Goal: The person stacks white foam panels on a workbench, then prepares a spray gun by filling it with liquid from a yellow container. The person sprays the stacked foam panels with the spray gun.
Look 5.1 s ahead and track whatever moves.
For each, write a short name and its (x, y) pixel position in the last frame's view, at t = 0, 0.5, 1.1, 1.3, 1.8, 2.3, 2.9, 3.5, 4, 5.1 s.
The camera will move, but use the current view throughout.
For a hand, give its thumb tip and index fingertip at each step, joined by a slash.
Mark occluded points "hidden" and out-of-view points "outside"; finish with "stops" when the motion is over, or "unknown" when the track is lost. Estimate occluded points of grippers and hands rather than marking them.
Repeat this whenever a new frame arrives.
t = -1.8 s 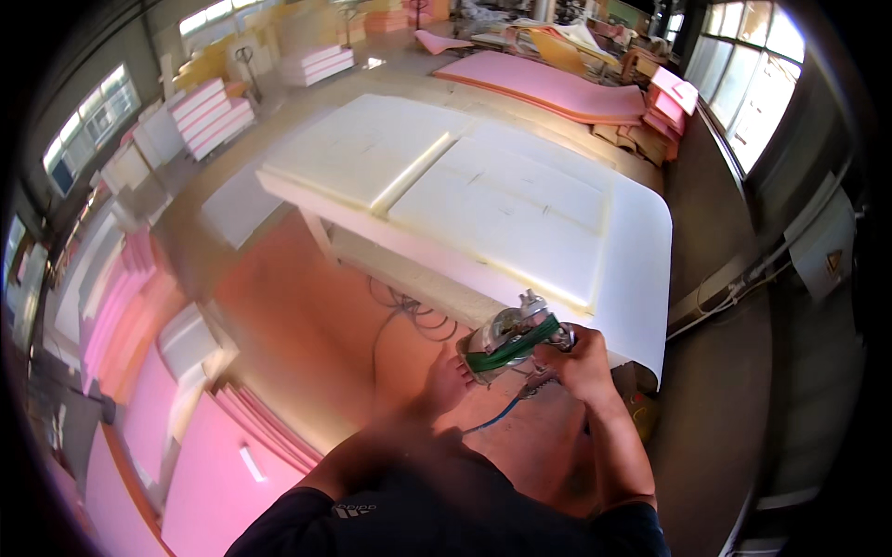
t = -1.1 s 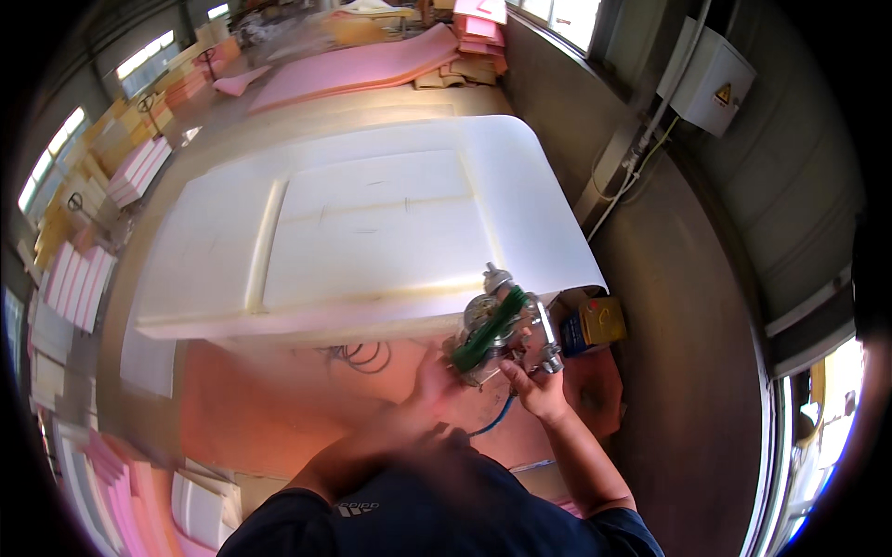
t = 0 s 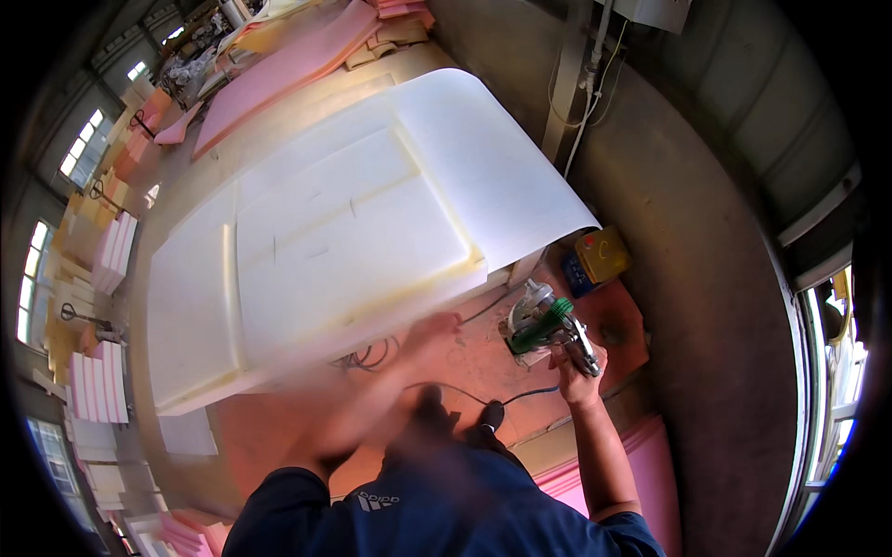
metal spray gun with green band: (544, 329) (558, 307) (538, 307) (528, 322) (529, 351) (542, 354) (532, 300) (428, 325) (350, 345) (395, 432)
left hand: (450, 318)/(458, 315) (426, 201)/(422, 192) (427, 208)/(421, 192) (457, 332)/(461, 324) (497, 379)/(504, 359) (511, 385)/(524, 369) (507, 338)/(518, 323) (415, 367)/(435, 343) (356, 379)/(371, 358) (390, 442)/(400, 439)
right hand: (556, 349)/(557, 343) (569, 331)/(567, 333) (545, 332)/(547, 333) (534, 344)/(535, 334) (532, 359)/(538, 354) (545, 363)/(552, 358) (532, 308)/(535, 308) (421, 337)/(424, 337) (334, 354)/(334, 347) (372, 452)/(379, 445)

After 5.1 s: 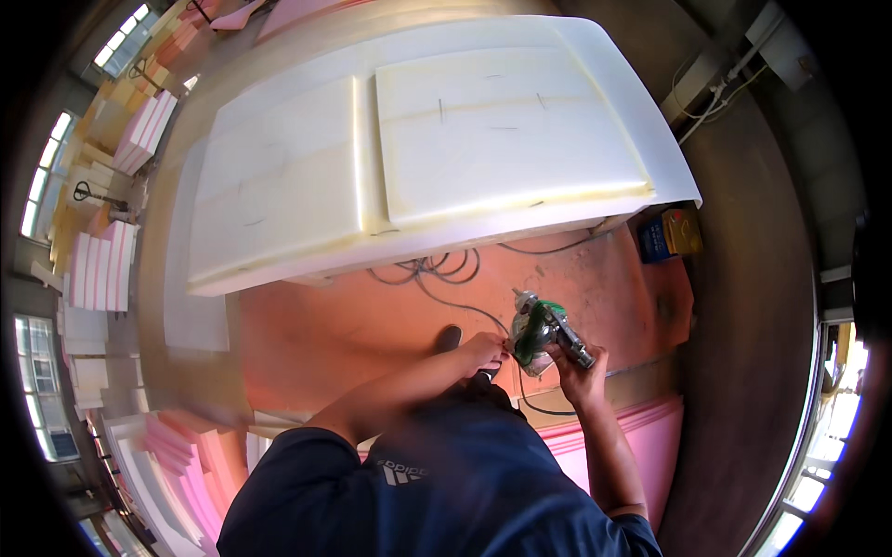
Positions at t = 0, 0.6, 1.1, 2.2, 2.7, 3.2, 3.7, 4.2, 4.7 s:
metal spray gun with green band: (541, 333) (631, 348) (665, 337) (624, 300) (600, 323) (620, 338) (615, 355) (581, 359) (663, 368)
left hand: (506, 349)/(514, 347) (577, 357)/(587, 361) (613, 340)/(619, 346) (582, 308)/(591, 315) (543, 330)/(547, 336) (548, 339)/(552, 322) (448, 349)/(452, 348) (433, 348)/(432, 348) (436, 340)/(436, 341)
right hand: (550, 346)/(556, 339) (643, 365)/(645, 362) (673, 352)/(682, 343) (636, 313)/(638, 306) (614, 337)/(614, 343) (625, 356)/(629, 354) (624, 373)/(624, 371) (592, 376)/(597, 374) (669, 380)/(666, 381)

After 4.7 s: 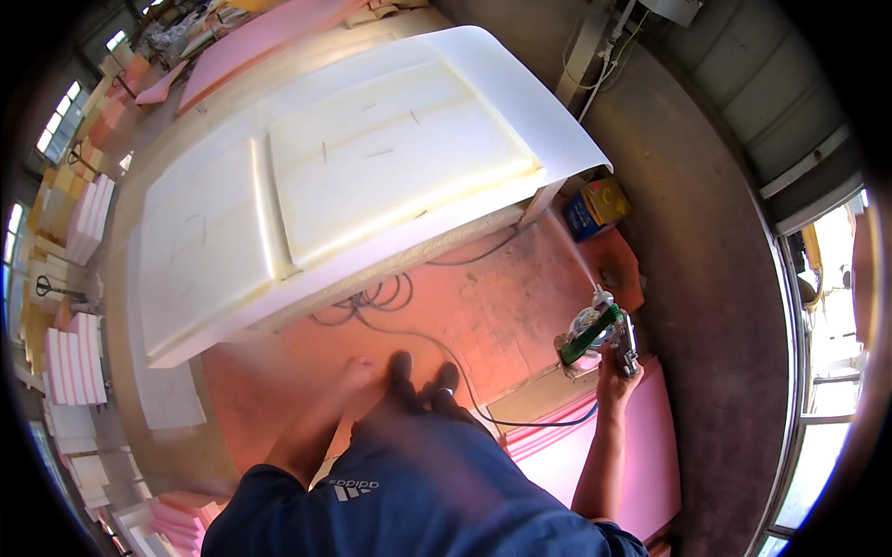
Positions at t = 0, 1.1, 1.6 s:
metal spray gun with green band: (596, 336) (310, 373) (336, 405)
left hand: (375, 368)/(376, 368) (240, 406)/(244, 400) (246, 416)/(247, 415)
right hand: (606, 345)/(604, 348) (322, 386)/(324, 379) (339, 419)/(345, 419)

